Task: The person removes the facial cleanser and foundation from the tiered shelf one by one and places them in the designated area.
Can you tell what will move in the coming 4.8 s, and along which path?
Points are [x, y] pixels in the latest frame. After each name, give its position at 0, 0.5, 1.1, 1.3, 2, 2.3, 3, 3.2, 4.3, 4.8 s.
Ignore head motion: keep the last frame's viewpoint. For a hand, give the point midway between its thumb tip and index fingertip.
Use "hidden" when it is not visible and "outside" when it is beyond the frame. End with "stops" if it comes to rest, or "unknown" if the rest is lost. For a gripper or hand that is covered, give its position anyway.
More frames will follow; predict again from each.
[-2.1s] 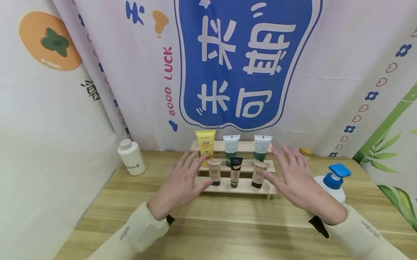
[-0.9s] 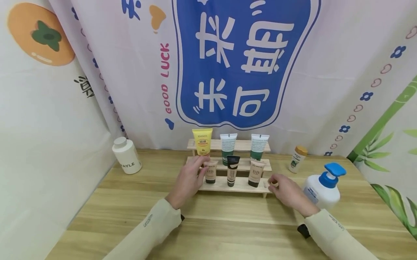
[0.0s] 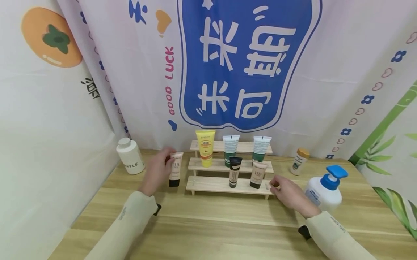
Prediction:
beige BB cream tube: [175, 170] [180, 176] stops
black and beige foundation tube: [235, 172] [235, 172] [235, 172] [235, 172] [235, 172] [235, 172] [235, 172] [235, 172] [211, 171] [184, 170]
left hand: [170, 155] [175, 162] [176, 164] [177, 165] [176, 160] [194, 161] [228, 164] [231, 163] [206, 162] [179, 157]

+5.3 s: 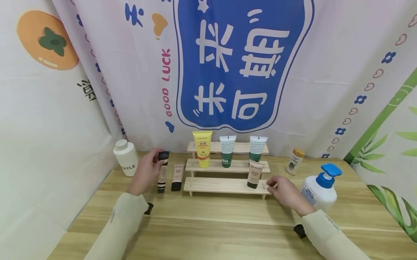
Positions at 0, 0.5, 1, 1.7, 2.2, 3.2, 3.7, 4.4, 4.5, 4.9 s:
black and beige foundation tube: [162, 172] [166, 174] [169, 176] [170, 174] stops
left hand: [158, 155] [162, 158] [164, 162] [164, 163] [161, 157] [200, 156] [236, 162] [248, 167] [248, 168] [243, 166]

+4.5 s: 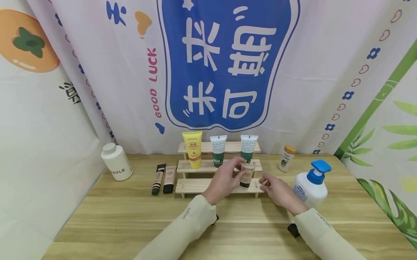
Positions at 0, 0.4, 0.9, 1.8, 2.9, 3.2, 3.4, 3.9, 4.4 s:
beige BB cream tube: [247, 175] [241, 175] [224, 173] [159, 168] [147, 175] [147, 176] [146, 176] [143, 178] [143, 178]
left hand: [240, 167] [234, 166] [217, 164] [153, 158] [143, 162] [142, 164] [141, 166] [146, 155] [178, 138]

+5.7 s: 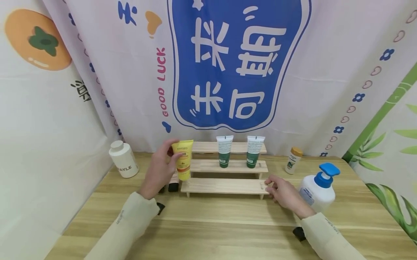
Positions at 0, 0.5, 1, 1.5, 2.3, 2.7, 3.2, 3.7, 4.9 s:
yellow cleanser tube: [183, 159] [166, 177] [157, 205] [161, 218] [165, 219] [163, 223] stops
green and white cleanser tube: [224, 151] [224, 151] [224, 151] [224, 151] [224, 151] [224, 151] [224, 151] [224, 151] [211, 151]
left hand: [175, 148] [160, 162] [157, 182] [163, 196] [166, 199] [168, 184] [199, 156] [217, 141] [204, 142]

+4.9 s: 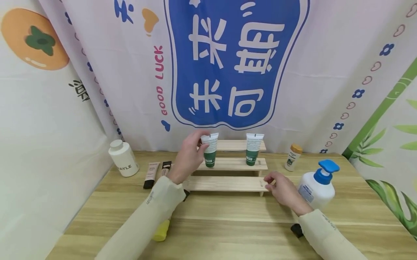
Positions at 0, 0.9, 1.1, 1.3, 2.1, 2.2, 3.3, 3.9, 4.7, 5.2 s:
green and white cleanser tube: [210, 149] [145, 189] [141, 205] [142, 215] [146, 215] [146, 215] [141, 218] stops
left hand: [203, 140] [144, 170] [143, 184] [144, 194] [144, 195] [144, 195] [174, 164] [213, 145] [248, 138] [243, 139]

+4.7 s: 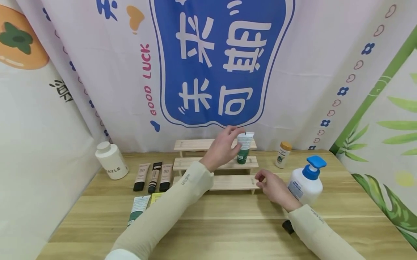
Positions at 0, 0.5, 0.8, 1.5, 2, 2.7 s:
green and white cleanser tube: [244, 147] [239, 148] [218, 146] [179, 156] [145, 164] [115, 216]
left hand: [238, 137] [233, 138] [210, 136] [170, 147] [138, 150] [116, 194]

